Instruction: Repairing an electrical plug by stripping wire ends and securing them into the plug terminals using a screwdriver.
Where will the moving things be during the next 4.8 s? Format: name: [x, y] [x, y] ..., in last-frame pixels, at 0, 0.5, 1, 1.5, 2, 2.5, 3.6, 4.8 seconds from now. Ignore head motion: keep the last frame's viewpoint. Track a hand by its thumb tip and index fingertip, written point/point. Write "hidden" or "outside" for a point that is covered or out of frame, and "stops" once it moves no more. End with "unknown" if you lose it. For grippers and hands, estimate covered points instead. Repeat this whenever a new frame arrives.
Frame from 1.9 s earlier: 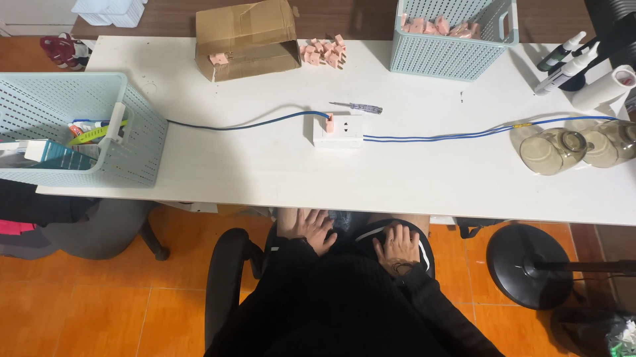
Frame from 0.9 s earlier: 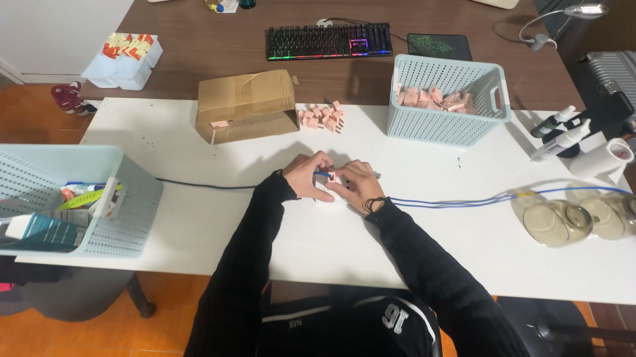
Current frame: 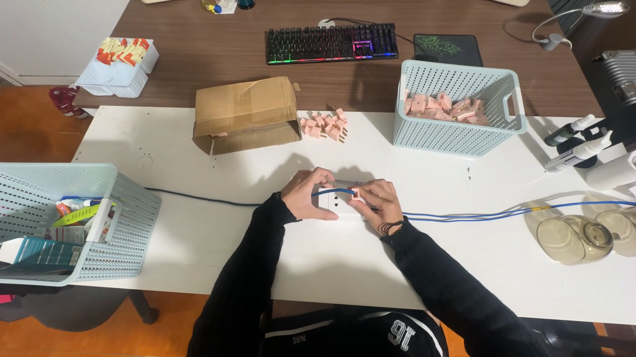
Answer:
left hand: [335, 219]/[330, 181] [414, 308]/[403, 311] outside outside outside outside outside [339, 337]/[345, 328]
right hand: [350, 202]/[351, 190] [359, 205]/[354, 187] [347, 216]/[352, 183] stops

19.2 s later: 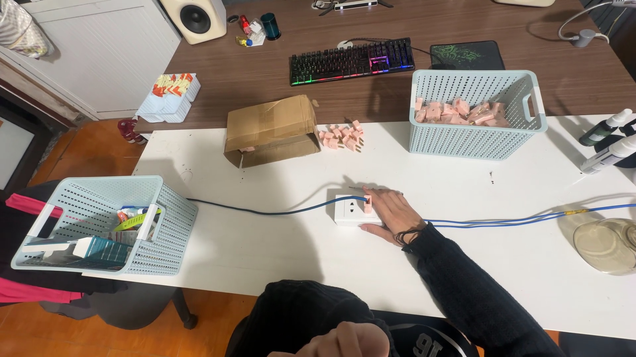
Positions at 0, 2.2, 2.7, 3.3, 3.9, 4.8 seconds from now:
left hand: [365, 350]/[348, 336] outside/[415, 331] outside/[456, 355] outside/[453, 352] outside/[450, 356] outside/[411, 341]

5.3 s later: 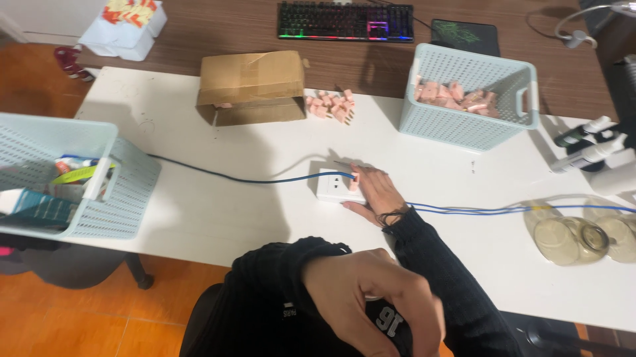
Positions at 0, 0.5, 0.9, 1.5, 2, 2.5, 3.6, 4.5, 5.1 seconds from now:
pink plug with blue cable: [355, 181] [355, 181] [355, 181] [355, 181] [355, 179] [359, 179] [336, 154] [317, 140] [343, 155]
white socket box with blue wires: [342, 186] [342, 186] [342, 186] [342, 186] [341, 185] [342, 187] [343, 186] [388, 139] [392, 137]
small screwdriver with clear purple handle: [351, 165] [351, 165] [351, 165] [351, 165] [351, 165] [351, 165] [351, 165] [351, 165] [391, 158]
left hand: outside/[427, 342] [372, 356]/[372, 353] outside/[398, 354] [372, 231]/[381, 211] [336, 200]/[340, 166] [337, 200]/[343, 163] [314, 154]/[316, 154] [294, 139]/[297, 142] [318, 151]/[322, 156]
right hand: [345, 204]/[352, 166] [343, 205]/[349, 168] [352, 195]/[361, 172] [395, 241]/[399, 229] [342, 184]/[348, 165] [349, 179]/[353, 171] [339, 201]/[348, 163] [375, 153]/[392, 132] [385, 165]/[394, 154]

